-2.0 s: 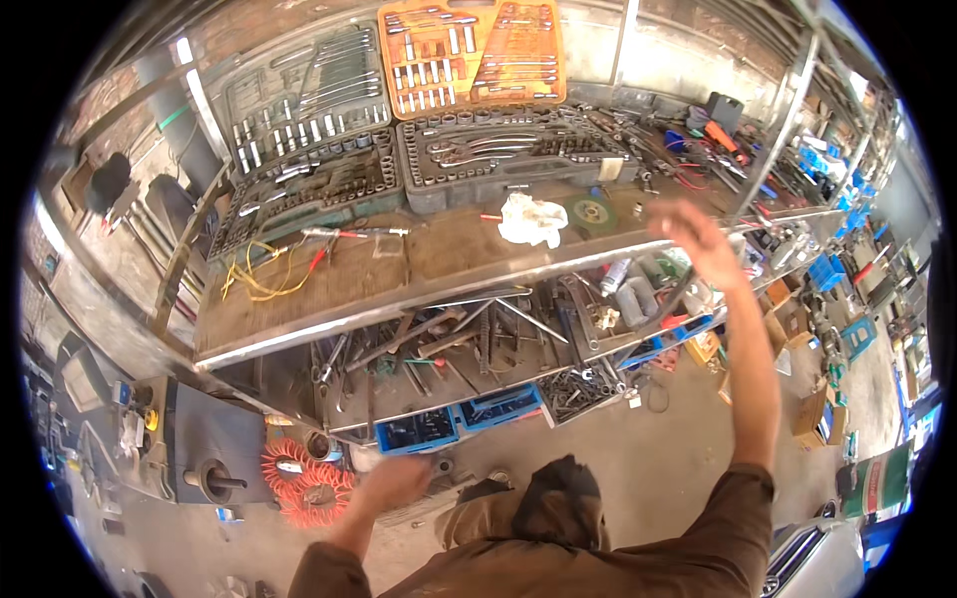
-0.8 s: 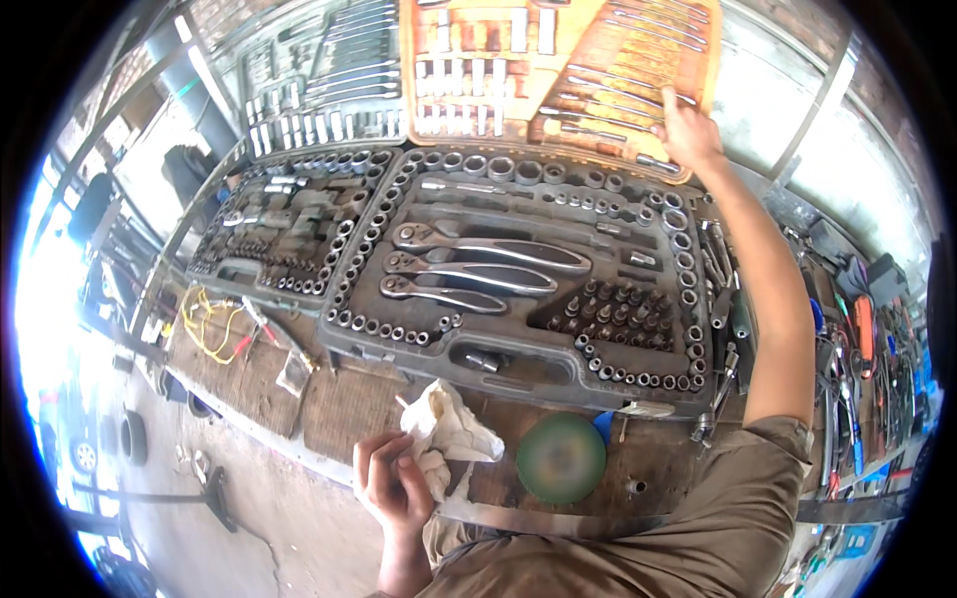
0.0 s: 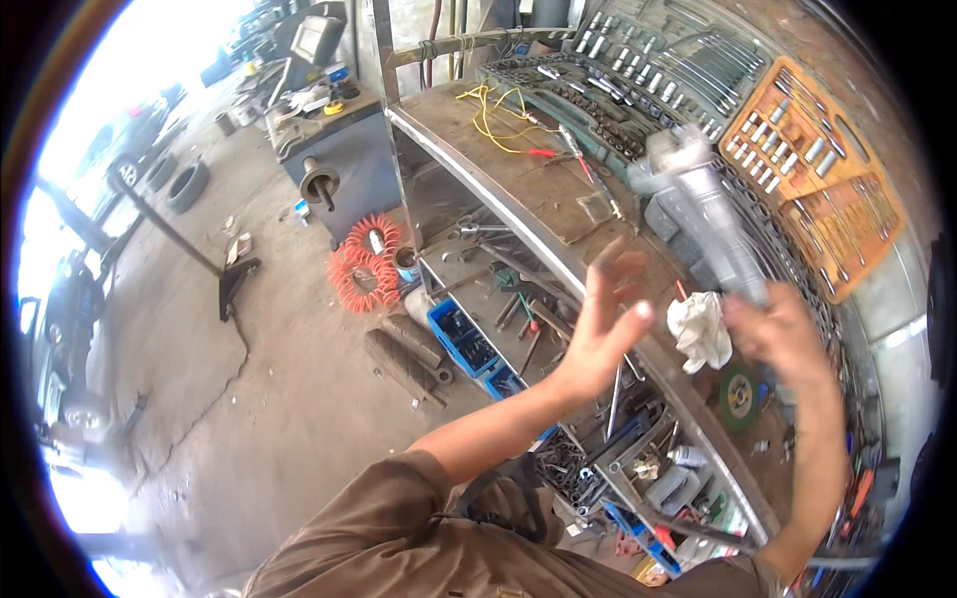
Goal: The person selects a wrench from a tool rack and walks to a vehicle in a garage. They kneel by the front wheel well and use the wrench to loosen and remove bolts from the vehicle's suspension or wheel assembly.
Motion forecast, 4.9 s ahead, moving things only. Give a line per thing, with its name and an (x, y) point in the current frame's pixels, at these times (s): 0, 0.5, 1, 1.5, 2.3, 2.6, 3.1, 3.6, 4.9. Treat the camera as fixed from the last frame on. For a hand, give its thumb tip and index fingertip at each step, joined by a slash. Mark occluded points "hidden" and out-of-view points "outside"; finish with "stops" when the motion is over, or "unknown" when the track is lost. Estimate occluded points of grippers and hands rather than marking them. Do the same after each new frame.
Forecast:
silver combination wrench: (718, 224) (376, 434) (388, 437) (401, 439) (234, 325) (231, 288) (224, 209) (222, 143) (202, 116)
silver combination wrench: (815, 247) (815, 247) (815, 247) (815, 247) (227, 308) (236, 280) (227, 204) (223, 139) (202, 115)
left hand: (649, 308)/(624, 241) (371, 402)/(367, 425) (343, 461)/(352, 475) (388, 424)/(396, 424) (225, 309)/(225, 294) (225, 271)/(228, 268) (217, 208)/(225, 207) (214, 137)/(220, 136) (193, 124)/(197, 120)
right hand: (725, 300)/(722, 300) (747, 362)/(729, 328) (863, 270)/(876, 261) (847, 260)/(866, 247) (279, 308)/(274, 291) (242, 295)/(247, 303) (229, 206)/(234, 210) (224, 143)/(228, 144) (206, 110)/(206, 112)

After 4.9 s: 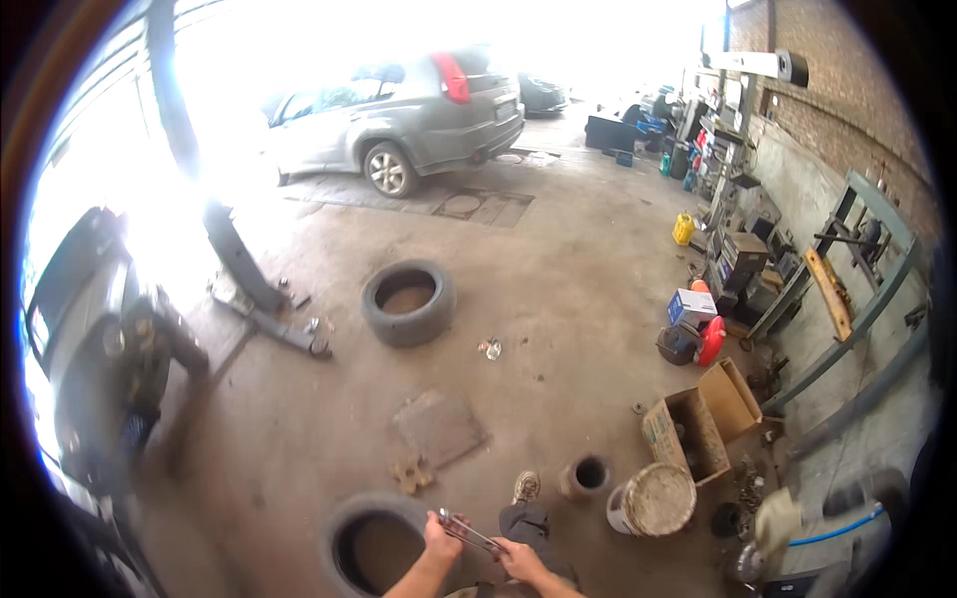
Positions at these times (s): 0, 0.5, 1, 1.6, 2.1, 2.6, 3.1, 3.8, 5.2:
silver combination wrench: (468, 535) (507, 328) (549, 189) (568, 135) (577, 102) (577, 98) (572, 96) (572, 84) (588, 85)
silver combination wrench: (471, 531) (509, 325) (550, 188) (569, 135) (577, 102) (578, 98) (573, 96) (572, 84) (588, 85)
left hand: (425, 512)/(446, 515) (469, 327)/(486, 318) (535, 169)/(539, 171) (554, 130)/(557, 130) (567, 100)/(569, 100) (568, 95)/(569, 95) (564, 94)/(565, 94) (566, 81)/(567, 80) (584, 84)/(584, 83)
right hand: (494, 552)/(491, 543) (529, 325)/(531, 333) (568, 202)/(562, 206) (584, 140)/(582, 139) (593, 104)/(591, 102) (590, 100)/(589, 100) (583, 98)/(581, 98) (579, 85)/(578, 84) (594, 87)/(593, 88)

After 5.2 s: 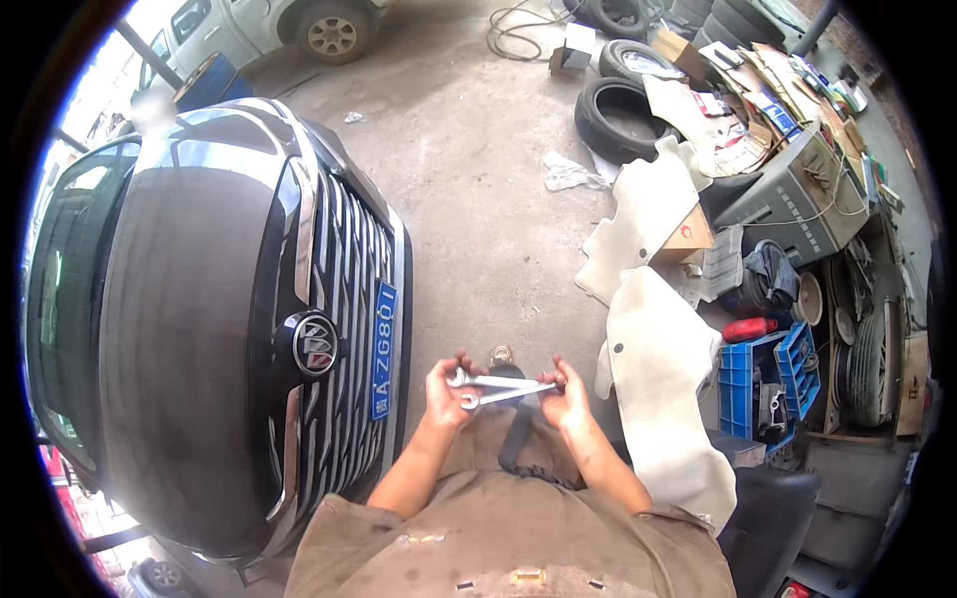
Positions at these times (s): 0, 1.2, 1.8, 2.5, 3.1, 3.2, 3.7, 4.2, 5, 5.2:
silver combination wrench: (507, 395) outside outside outside outside outside outside outside outside outside
silver combination wrench: (501, 381) outside outside outside outside outside outside outside outside outside
left hand: (455, 361)/(462, 355) outside outside outside outside outside outside outside outside outside
right hand: (560, 360)/(553, 359) outside outside outside outside outside outside outside outside outside

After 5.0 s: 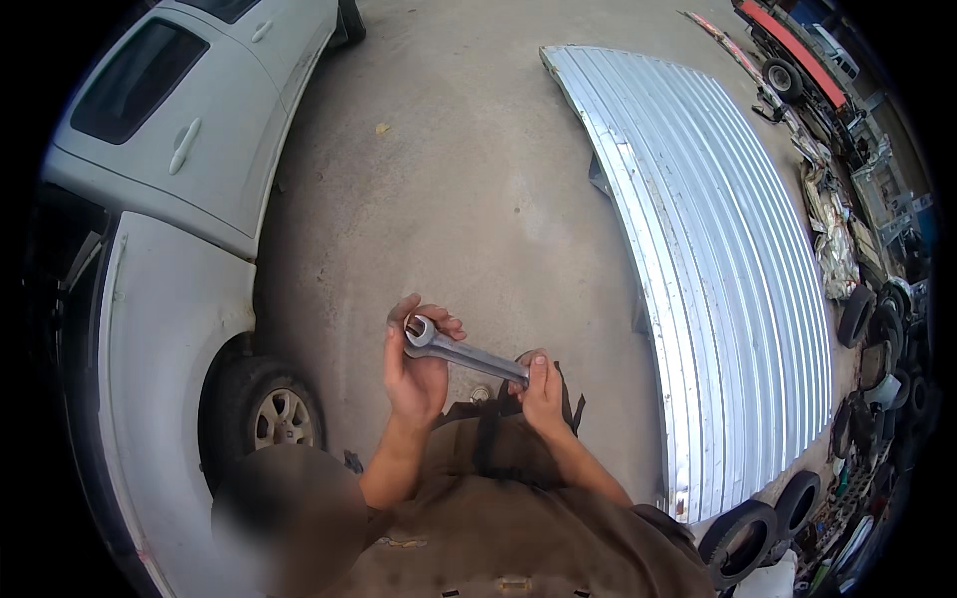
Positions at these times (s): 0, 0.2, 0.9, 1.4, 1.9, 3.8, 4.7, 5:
silver combination wrench: (467, 356) (490, 218) (504, 49) outside outside (737, 28) (818, 88) (824, 104)
silver combination wrench: (470, 348) (492, 211) (507, 48) outside outside (738, 29) (819, 90) (825, 106)
left hand: (391, 327)/(418, 295) (437, 182)/(461, 169) (470, 43)/(485, 39) outside outside (739, 27)/(742, 32) (817, 83)/(820, 91) (823, 101)/(826, 108)
right hand: (538, 353)/(520, 368) (543, 229)/(531, 248) (529, 46)/(531, 55) outside outside (737, 28)/(737, 28) (815, 90)/(815, 90) (824, 105)/(824, 106)

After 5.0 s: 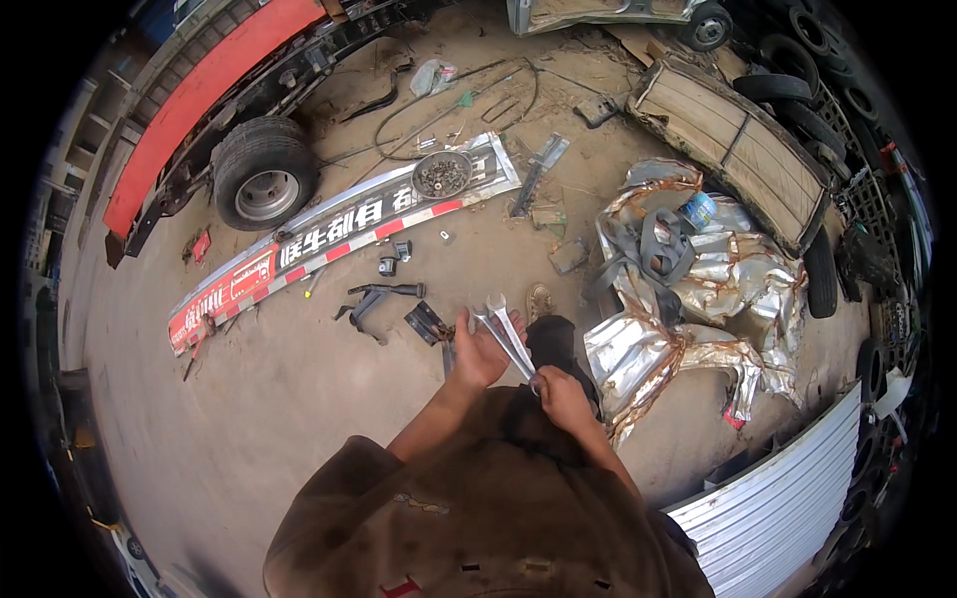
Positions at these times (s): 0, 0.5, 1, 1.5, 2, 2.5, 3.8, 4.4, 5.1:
silver combination wrench: (504, 344) (474, 133) (451, 52) (448, 35) (465, 22) (449, 38) (455, 85) (456, 56) (456, 56)
silver combination wrench: (513, 336) (478, 142) (454, 58) (449, 39) (464, 21) (446, 36) (462, 55) (495, 15) outside
left hand: (461, 308)/(504, 304) (427, 137)/(461, 121) (414, 56)/(436, 48) (421, 45)/(435, 39) (440, 30)/(448, 24) (426, 42)/(433, 39) (449, 83)/(455, 87) (441, 57)/(443, 61) (439, 59)/(443, 62)
right hand: (537, 381)/(540, 382) (529, 167)/(526, 164) (485, 65)/(488, 74) (473, 33)/(475, 41) (478, 16)/(484, 18) (458, 32)/(459, 34) (467, 47)/(467, 50) (507, 2)/(502, 1) outside

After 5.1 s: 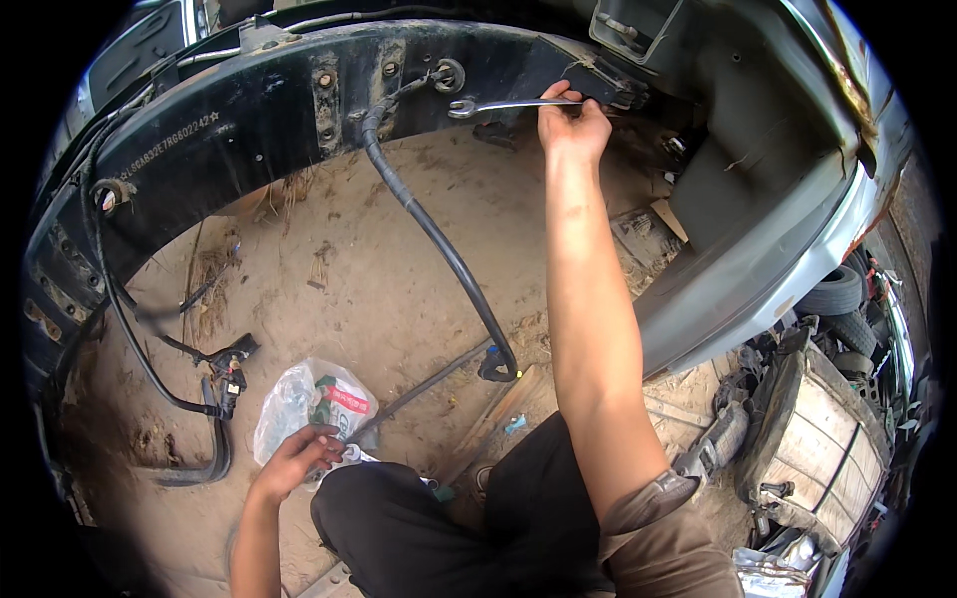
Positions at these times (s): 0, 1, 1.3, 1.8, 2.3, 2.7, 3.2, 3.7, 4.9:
left hand: (322, 437)/(335, 433) (327, 399)/(340, 394) (345, 384)/(355, 378) (627, 59)/(621, 17) (628, 42)/(620, 28) (578, 22)/(597, 21) (574, 42)/(608, 34) (583, 33)/(616, 34) (571, 30)/(616, 39)
right hand: (591, 99)/(598, 94) (539, 95)/(521, 83) (528, 97)/(523, 85) (546, 102)/(520, 83) (553, 99)/(526, 79) (549, 101)/(533, 90) (539, 91)/(537, 87) (555, 97)/(537, 87) (543, 84)/(534, 82)

